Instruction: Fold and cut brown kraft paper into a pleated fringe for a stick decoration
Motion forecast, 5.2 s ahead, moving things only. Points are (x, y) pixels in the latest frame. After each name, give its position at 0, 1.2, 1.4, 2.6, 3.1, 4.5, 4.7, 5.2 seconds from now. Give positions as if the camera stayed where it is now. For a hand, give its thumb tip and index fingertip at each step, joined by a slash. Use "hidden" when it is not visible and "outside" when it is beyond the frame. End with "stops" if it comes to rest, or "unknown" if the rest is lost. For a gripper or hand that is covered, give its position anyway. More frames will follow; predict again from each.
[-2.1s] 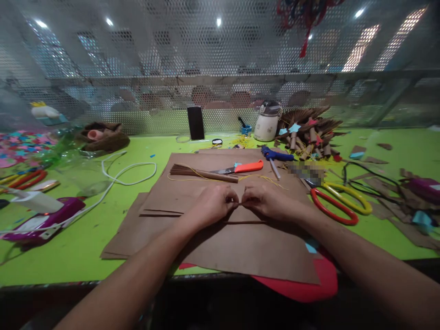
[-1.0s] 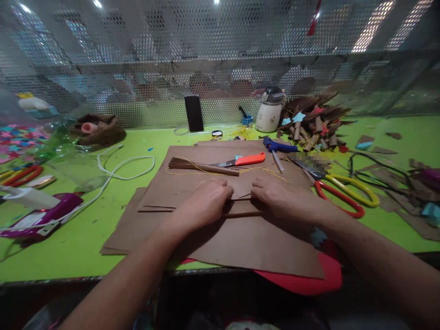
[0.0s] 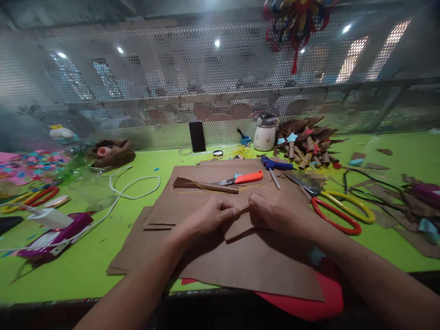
small pleated brown kraft paper piece: (242, 225) (250, 219) (250, 217) (246, 223) (245, 225) (244, 224) (244, 225) (239, 226)
left hand: (245, 211)/(229, 223) (238, 212)/(230, 222) (237, 210)/(229, 220) (242, 203)/(240, 212) (240, 217)/(243, 219) (232, 217)/(230, 225) (232, 218)/(232, 228) (243, 214)/(231, 227)
right hand: (258, 210)/(259, 215) (252, 199)/(259, 206) (254, 197)/(261, 205) (249, 213)/(251, 221) (247, 217)/(244, 223) (259, 218)/(259, 221) (261, 217)/(261, 220) (260, 213)/(259, 218)

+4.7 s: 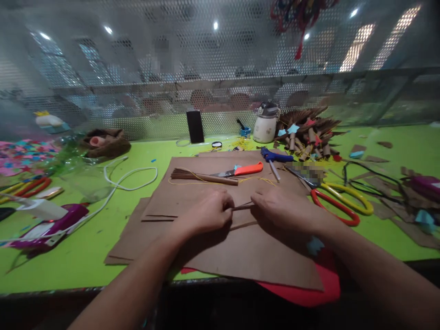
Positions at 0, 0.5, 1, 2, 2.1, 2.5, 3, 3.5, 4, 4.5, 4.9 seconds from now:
small pleated brown kraft paper piece: (243, 216) (238, 218) (244, 216) (251, 202) (254, 200) (252, 202) (244, 216) stops
left hand: (231, 210)/(231, 219) (242, 205)/(230, 219) (242, 207)/(246, 214) (240, 199)/(229, 209) (239, 198)/(231, 209) (248, 208)/(246, 219) (240, 206)/(240, 213) (237, 207)/(236, 213) (234, 208)/(230, 214) (234, 211)/(232, 216) (236, 201)/(229, 217)
right hand: (260, 208)/(260, 211) (259, 205)/(258, 209) (248, 204)/(255, 213) (265, 183)/(254, 189) (267, 183)/(253, 180) (257, 201)/(251, 204) (246, 207)/(248, 213) (250, 210)/(251, 217) (256, 210)/(260, 216) (261, 211)/(262, 213) (259, 207)/(260, 212)

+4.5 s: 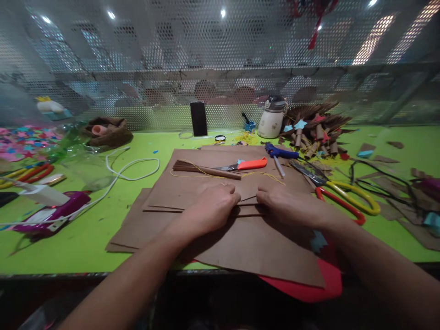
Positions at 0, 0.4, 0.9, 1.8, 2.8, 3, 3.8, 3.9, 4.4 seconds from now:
small pleated brown kraft paper piece: (248, 208) (245, 208) (245, 204) (248, 199) (257, 188) (256, 188) (248, 204) (245, 206) (244, 209)
left hand: (236, 205)/(233, 210) (240, 195)/(231, 211) (244, 195)/(230, 209) (241, 192)/(230, 199) (250, 193)/(242, 197) (248, 194)/(240, 198) (238, 175)/(240, 180) (240, 180)/(241, 186) (243, 203)/(239, 208)
right hand: (263, 206)/(264, 209) (262, 201)/(263, 207) (256, 197)/(248, 191) (260, 182)/(255, 191) (268, 190)/(251, 167) (275, 168)/(260, 160) (254, 199)/(252, 208) (252, 201)/(251, 209) (248, 203)/(247, 210)

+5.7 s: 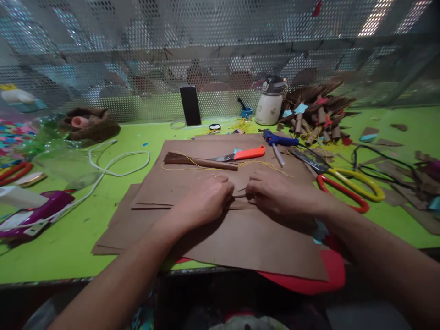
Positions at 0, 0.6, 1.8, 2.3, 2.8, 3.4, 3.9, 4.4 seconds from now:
small pleated brown kraft paper piece: (240, 201) (241, 198) (245, 199) (246, 199) (246, 200) (237, 198) (240, 202) (251, 201)
left hand: (229, 195)/(226, 203) (233, 196)/(230, 200) (233, 201)/(233, 206) (228, 200)/(230, 204) (233, 201)/(231, 207) (235, 190)/(227, 202) (245, 191)/(234, 206) (244, 191)/(243, 201)
right hand: (253, 198)/(251, 200) (257, 198)/(251, 202) (257, 195)/(257, 202) (263, 194)/(259, 199) (259, 195)/(253, 195) (248, 194)/(249, 197) (250, 196)/(253, 201) (248, 188)/(253, 198)

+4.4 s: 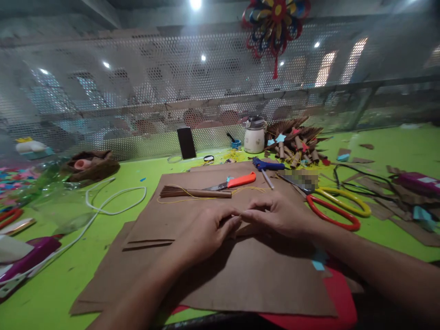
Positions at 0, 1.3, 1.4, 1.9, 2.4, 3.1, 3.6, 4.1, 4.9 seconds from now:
small pleated brown kraft paper piece: (247, 228) (254, 222) (253, 228) (243, 225) stops
left hand: (239, 219)/(241, 229) (245, 222)/(239, 238) (251, 229)/(249, 249) (239, 214)/(241, 219) (238, 223)/(238, 227) (232, 224)/(232, 230) (228, 224)/(226, 232) (229, 221)/(225, 235) (235, 222)/(238, 228)
right hand: (243, 215)/(250, 225) (257, 227)/(245, 219) (257, 226)/(250, 227) (247, 222)/(248, 231) (245, 221)/(244, 225) (251, 219)/(255, 227) (263, 220)/(264, 226) (259, 216)/(259, 221) (249, 221)/(244, 222)

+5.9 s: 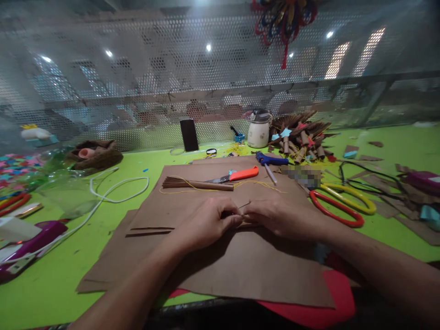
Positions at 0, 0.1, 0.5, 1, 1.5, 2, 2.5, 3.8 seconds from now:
small pleated brown kraft paper piece: (245, 223) (245, 222) (246, 224) (245, 223) (254, 212) (251, 212) (245, 222) (244, 216)
left hand: (239, 218)/(240, 223) (240, 219)/(240, 223) (238, 221)/(236, 227) (235, 220)/(230, 233) (239, 215)/(231, 225) (236, 198)/(240, 201) (243, 218)/(245, 222) (238, 216)/(239, 219)

